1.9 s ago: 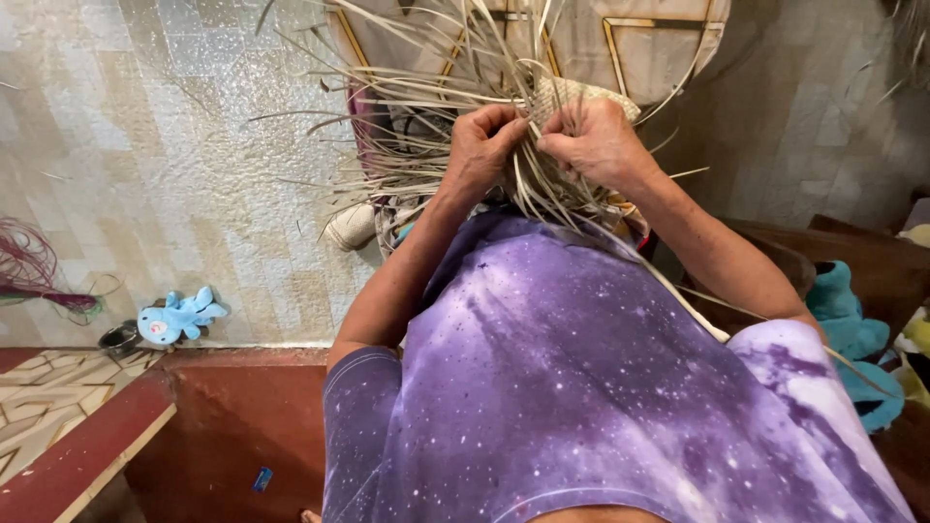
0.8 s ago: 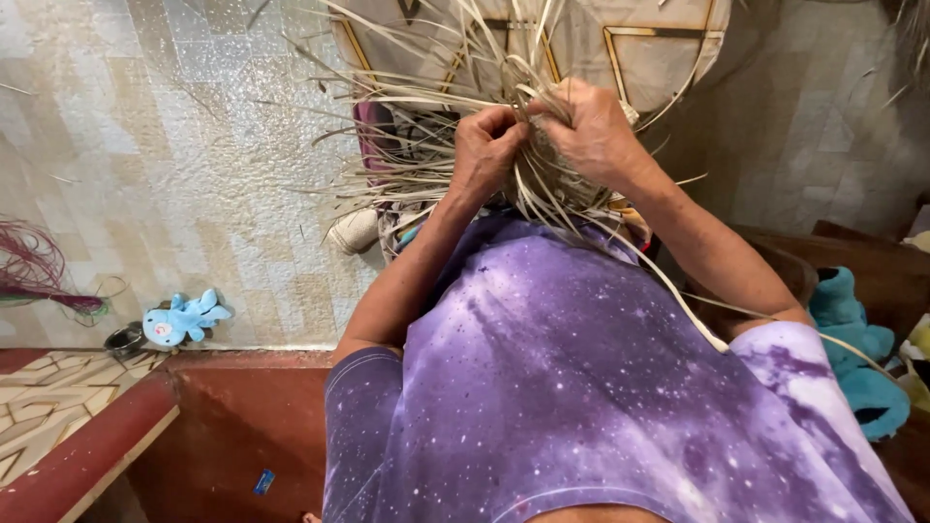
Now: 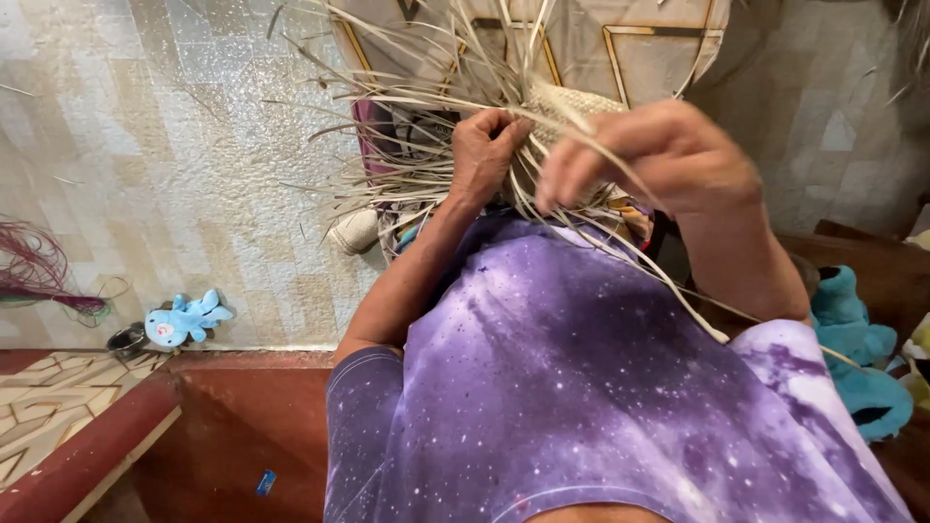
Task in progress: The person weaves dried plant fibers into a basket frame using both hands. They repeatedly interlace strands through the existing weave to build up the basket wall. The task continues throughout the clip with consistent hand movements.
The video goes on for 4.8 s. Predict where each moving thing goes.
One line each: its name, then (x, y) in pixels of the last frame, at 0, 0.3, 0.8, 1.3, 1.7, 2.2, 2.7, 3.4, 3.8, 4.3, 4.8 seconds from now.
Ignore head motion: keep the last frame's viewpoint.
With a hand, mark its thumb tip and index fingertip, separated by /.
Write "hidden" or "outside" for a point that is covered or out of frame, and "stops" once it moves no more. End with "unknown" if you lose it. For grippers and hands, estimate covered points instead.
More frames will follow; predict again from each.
partly woven straw basket with loose strands: (549, 145) (551, 144) (546, 132) (546, 129) (547, 126) (546, 130) (549, 145) (551, 150) (550, 152) (547, 144) (545, 132)
left hand: (529, 122)/(518, 138) (527, 118)/(519, 123) (457, 34)/(447, 39) (460, 136)/(444, 130) (282, 165)/(237, 188) (510, 119)/(513, 119) (535, 115)/(525, 114) (528, 120)/(525, 106) (523, 108)/(524, 125) (492, 98)/(506, 119) (520, 117)/(505, 119)
right hand: (626, 183)/(572, 206) (556, 147)/(565, 161) (535, 166)/(539, 169) (542, 154)/(548, 159) (543, 152)/(553, 168) (542, 156)/(545, 162) (543, 135)/(538, 120) (544, 117)/(521, 110) (524, 116)/(536, 118) (545, 121)/(544, 127) (534, 155)/(547, 154)

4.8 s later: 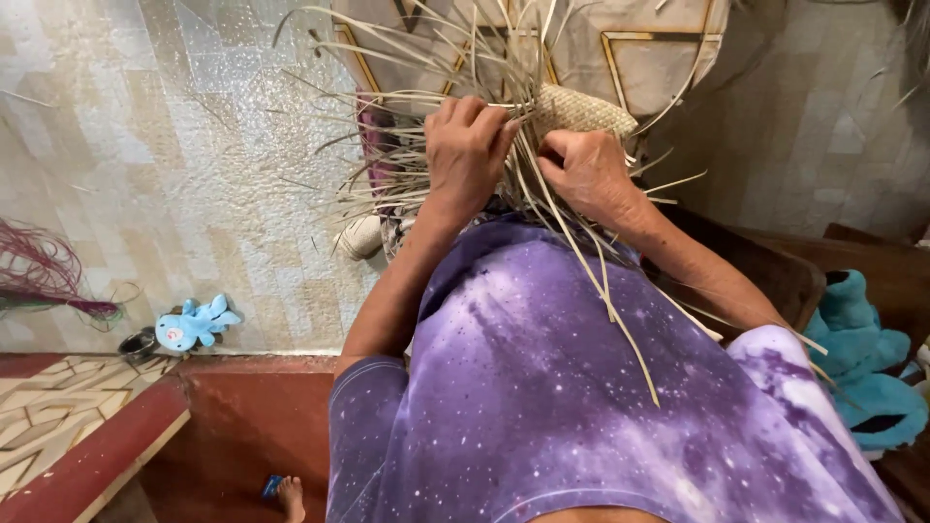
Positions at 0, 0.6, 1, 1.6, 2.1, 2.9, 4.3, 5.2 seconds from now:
partly woven straw basket with loose strands: (543, 137) (539, 155) (541, 159) (546, 161) stops
left hand: (518, 122)/(504, 124) (511, 139)/(512, 137) (509, 138)/(514, 142) (519, 130)/(523, 140) (519, 130)/(517, 137) (517, 137)/(522, 134) (513, 127)/(520, 135) (523, 130)/(523, 137)
right hand: (534, 160)/(546, 158) (528, 144)/(522, 137) (509, 128)/(508, 130) (514, 112)/(511, 113) (510, 154)/(510, 157) (539, 142)/(513, 134) (530, 139)/(541, 153) (539, 150)/(546, 155)

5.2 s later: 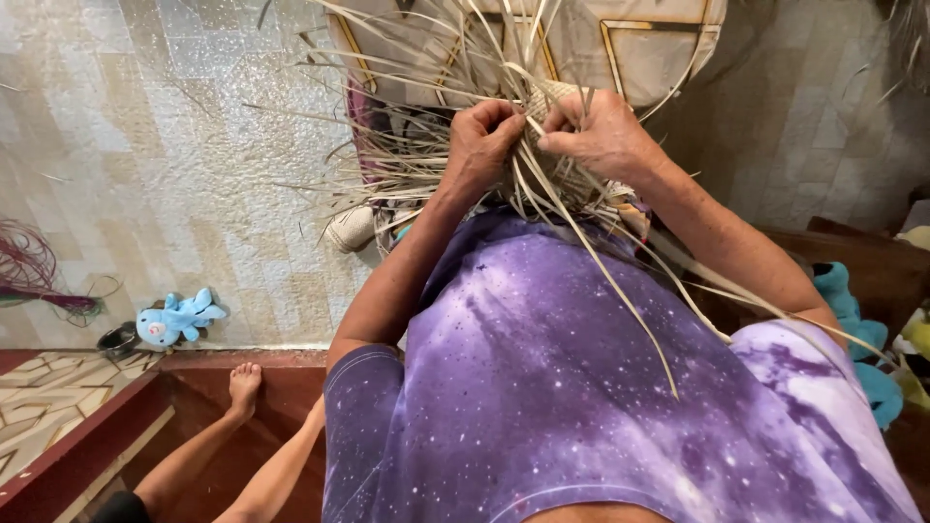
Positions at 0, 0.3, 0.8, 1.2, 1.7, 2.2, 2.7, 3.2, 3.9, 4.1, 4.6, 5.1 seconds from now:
partly woven straw basket with loose strands: (549, 154) (549, 151) (551, 145) (549, 149) (547, 148) (549, 149) (545, 134) (543, 130) (546, 131) (548, 132) (543, 143) (552, 152)
left hand: (523, 120)/(522, 127) (523, 116)/(524, 119) (523, 115)/(521, 125) (515, 120)/(518, 121) (518, 115)/(511, 129) (527, 119)/(511, 136) (528, 118)/(515, 114) (424, 7)/(406, 6) (530, 116)/(519, 135) (530, 121)/(504, 104) (535, 111)/(521, 113) (525, 118)/(518, 109)
right hand: (540, 140)/(547, 146) (547, 115)/(524, 111) (528, 96)/(518, 78) (529, 98)/(521, 105) (515, 87)/(520, 92) (553, 145)/(551, 150) (541, 146)/(568, 175) (529, 167)/(535, 175) (535, 164)/(540, 173) (535, 163)/(542, 172) (534, 147)/(530, 137) (535, 117)/(538, 116)

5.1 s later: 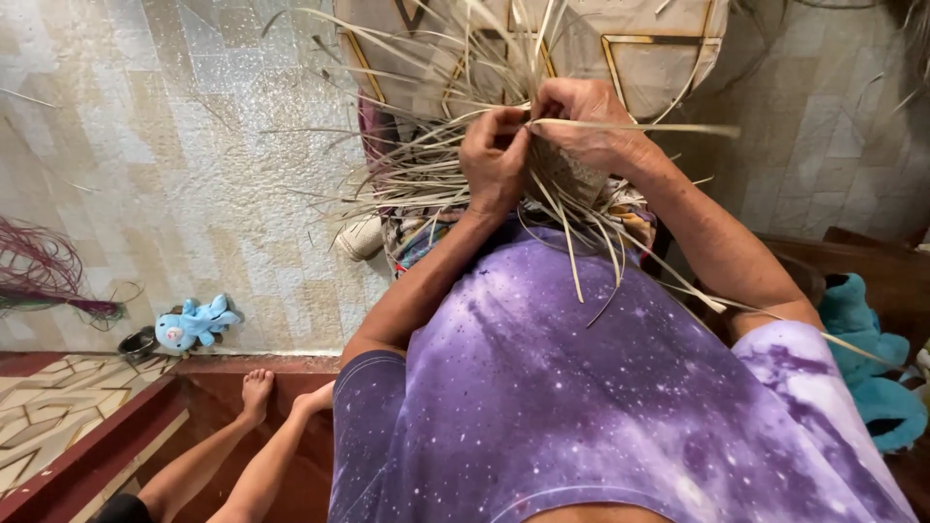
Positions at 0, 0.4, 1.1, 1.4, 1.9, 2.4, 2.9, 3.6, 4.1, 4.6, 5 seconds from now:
partly woven straw basket with loose strands: (552, 160) (554, 161) (541, 145) (542, 144) (540, 158) (546, 157) (547, 155) (547, 167) (540, 154) (540, 157) (546, 162)
left hand: (526, 127)/(519, 119) (530, 112)/(517, 138) (524, 158)/(518, 159) (515, 125)/(507, 122) (509, 139)/(509, 141) (509, 135)/(511, 138) (509, 120)/(504, 122) (521, 121)/(515, 140) (515, 131)/(523, 127) stops
right hand: (535, 126)/(538, 125) (522, 131)/(528, 128) (530, 148)/(533, 146) (534, 148)/(535, 144) (530, 124)/(526, 126) (500, 122)/(504, 123) (512, 110)/(512, 112) (499, 146)/(494, 150) (549, 142)/(537, 145) (539, 155)/(530, 154) (545, 145)/(526, 148)

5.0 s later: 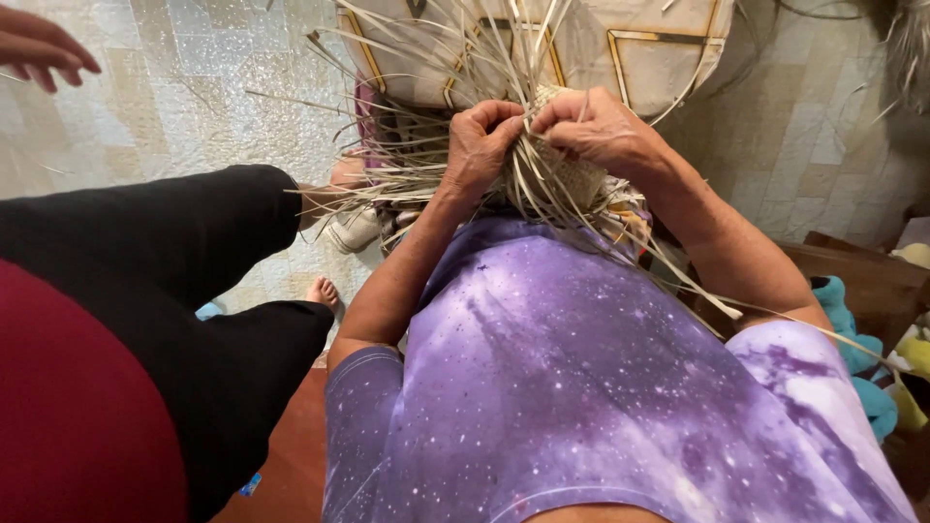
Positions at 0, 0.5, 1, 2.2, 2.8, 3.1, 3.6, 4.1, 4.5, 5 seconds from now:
partly woven straw basket with loose strands: (552, 157) (557, 152) (551, 154) (554, 157) (553, 151) (551, 149) (552, 154) (549, 140) (546, 140) (545, 134)
left hand: (522, 121)/(524, 115) (523, 129)/(518, 136) (523, 122)/(520, 128) (522, 129)/(531, 123) (521, 123)/(524, 125) (519, 123)/(505, 135) (535, 119)/(522, 133) (533, 123)/(522, 133) (487, 67)/(498, 83) (419, 75)/(416, 82)
right hand: (554, 140)/(534, 142) (550, 95)/(513, 70) (532, 107)/(544, 120) (549, 127)/(526, 119) (532, 97)/(540, 108) (523, 90)/(534, 96) (548, 145)/(550, 149) (545, 153)/(562, 181) (527, 168)/(531, 179) (536, 155)/(542, 170)

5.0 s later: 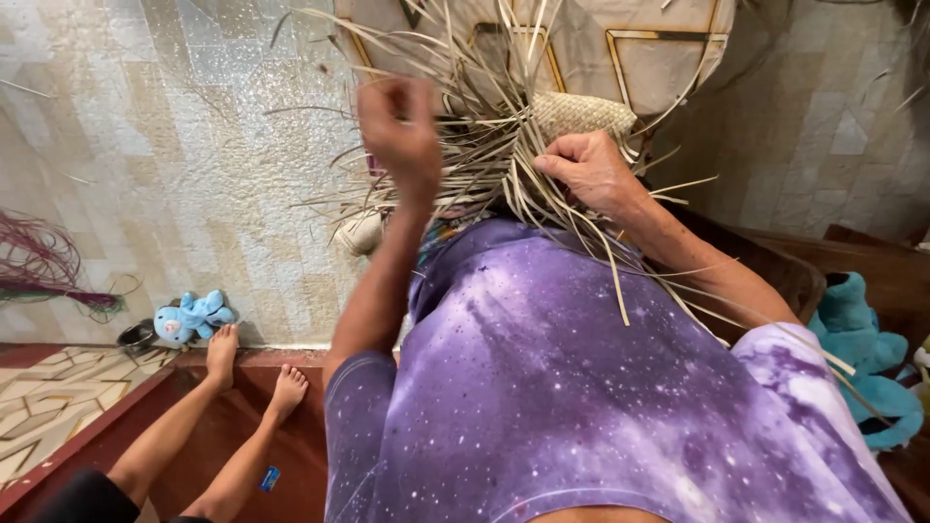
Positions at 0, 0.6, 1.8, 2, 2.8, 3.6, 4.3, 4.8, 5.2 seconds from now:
partly woven straw basket with loose strands: (543, 138) (548, 140) (562, 159) (556, 151) (540, 148) (546, 159) stops
left hand: (415, 84)/(412, 91) (535, 128)/(519, 119) (525, 98)/(516, 127) (490, 113)/(500, 123) (516, 130)/(509, 130) (506, 138)/(519, 131) (515, 122)/(524, 129) stops
right hand: (534, 159)/(541, 174) (531, 167)/(534, 172) (536, 115)/(520, 75) (556, 99)/(558, 123) (531, 141)/(536, 156) (516, 110)/(515, 112) (516, 120)/(523, 131) (541, 137)/(531, 151) (540, 142)/(541, 150)

